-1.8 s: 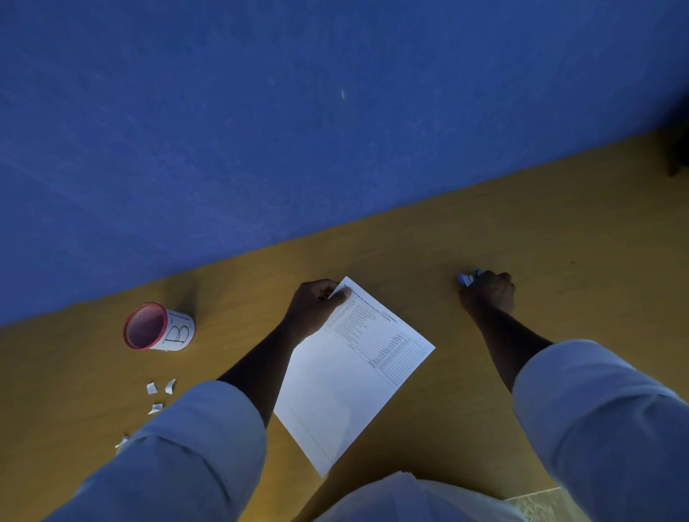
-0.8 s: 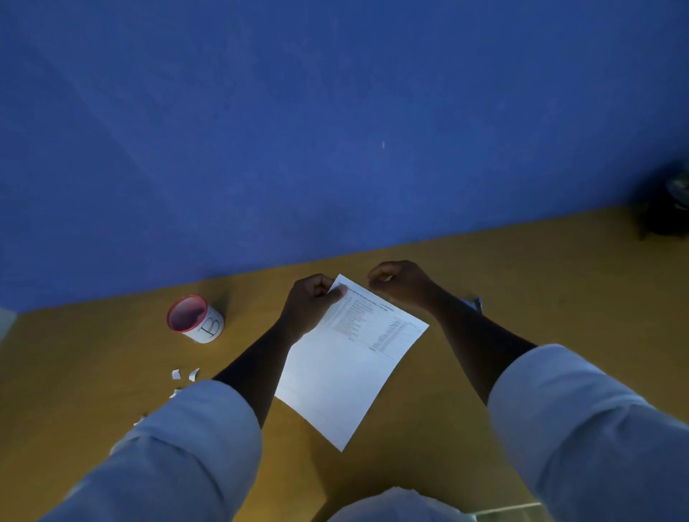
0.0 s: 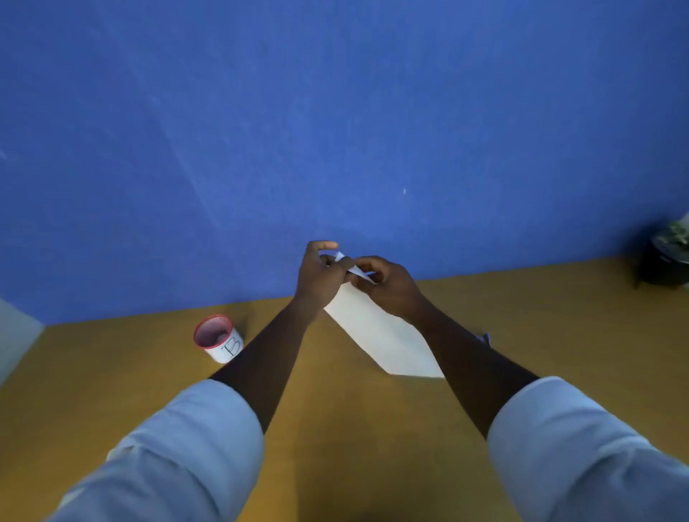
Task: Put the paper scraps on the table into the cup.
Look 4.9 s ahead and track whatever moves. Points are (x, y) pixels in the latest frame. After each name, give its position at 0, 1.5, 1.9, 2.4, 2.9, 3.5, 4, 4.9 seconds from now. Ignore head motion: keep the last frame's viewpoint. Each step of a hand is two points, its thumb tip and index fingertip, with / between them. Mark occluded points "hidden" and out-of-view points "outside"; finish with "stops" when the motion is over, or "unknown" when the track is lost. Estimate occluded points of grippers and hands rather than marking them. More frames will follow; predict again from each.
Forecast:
stack of printed white papers: (385, 332) (374, 326) (361, 311) (343, 293) (340, 310) (347, 337) (358, 363) (366, 380)
left hand: (353, 259)/(338, 248) (349, 243)/(344, 240) (371, 270)/(349, 239) (326, 279)/(324, 274) (312, 295)/(304, 285) (319, 321)/(317, 321) (324, 353)/(322, 351) (322, 376)/(322, 372)
right hand: (354, 280)/(353, 266) (364, 243)/(363, 250) (371, 242)/(373, 250) (368, 229)/(362, 233) (377, 282)/(381, 288) (387, 334)/(390, 331) (397, 352)/(394, 346) (409, 369)/(405, 369)

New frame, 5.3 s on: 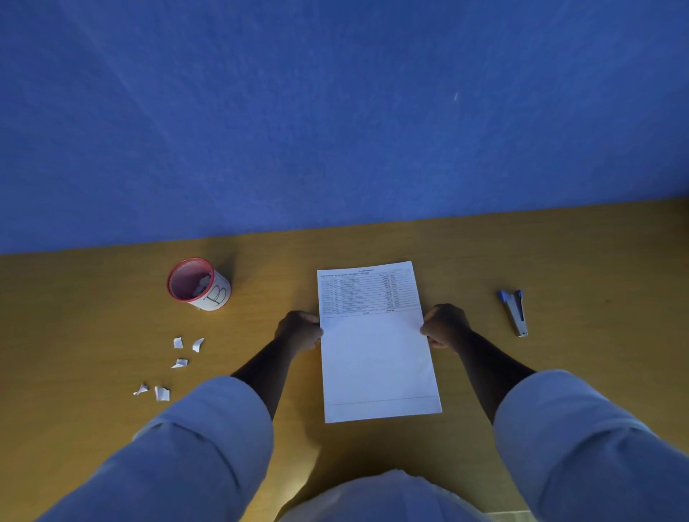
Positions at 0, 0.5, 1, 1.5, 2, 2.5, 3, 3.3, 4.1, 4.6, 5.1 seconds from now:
stack of printed white papers: (375, 341) (369, 328) stops
white paper scrap: (179, 343) (179, 343) (179, 343) (179, 343) (179, 343) (176, 342) (178, 340) (155, 305) (178, 275) hidden hidden
white paper scrap: (198, 344) (198, 344) (198, 344) (198, 344) (198, 344) (196, 345) (192, 353) (189, 333) (182, 273) hidden hidden
left hand: (320, 333)/(320, 324) (317, 329)/(318, 326) (252, 344)/(262, 336) (184, 351)/(193, 346) (171, 342)/(169, 335) (172, 345)/(172, 334) (173, 342)/(174, 338) (150, 309)/(152, 309) (167, 275)/(167, 269) (136, 292)/(139, 286) (136, 363)/(139, 359)
right hand: (429, 330)/(425, 334) (427, 328)/(422, 328) (340, 314)/(336, 313) (255, 327)/(251, 328) (216, 341)/(214, 337) (195, 349)/(195, 334) (191, 349)/(188, 342) (172, 337)/(163, 329) (184, 269)/(190, 261) (153, 292)/(151, 285) (170, 359)/(168, 350)

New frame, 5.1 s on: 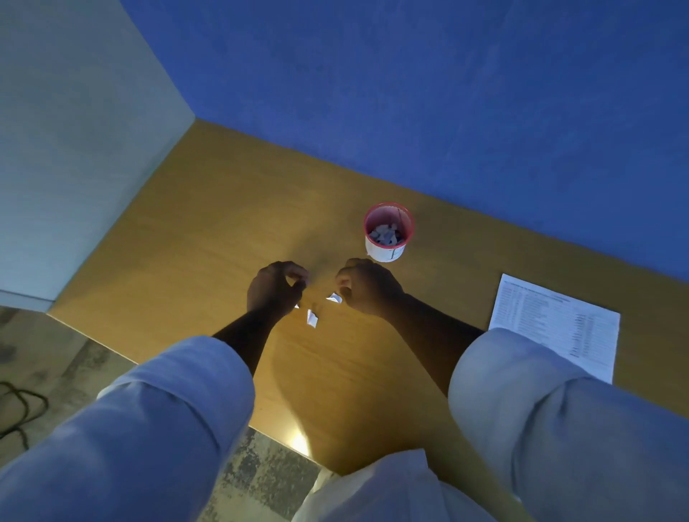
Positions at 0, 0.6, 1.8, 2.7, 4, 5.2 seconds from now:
white paper scrap: (296, 307) (294, 305) (361, 215) hidden hidden hidden
left hand: (305, 281)/(309, 278) (297, 309)/(298, 301) (357, 216)/(359, 211) (322, 246)/(324, 238) (302, 275)/(296, 254) (305, 276)/(298, 250)
right hand: (340, 293)/(338, 283) (332, 302)/(328, 285) (381, 228)/(384, 209) (347, 255)/(345, 250) (314, 317)/(311, 311) (397, 232)/(395, 222)

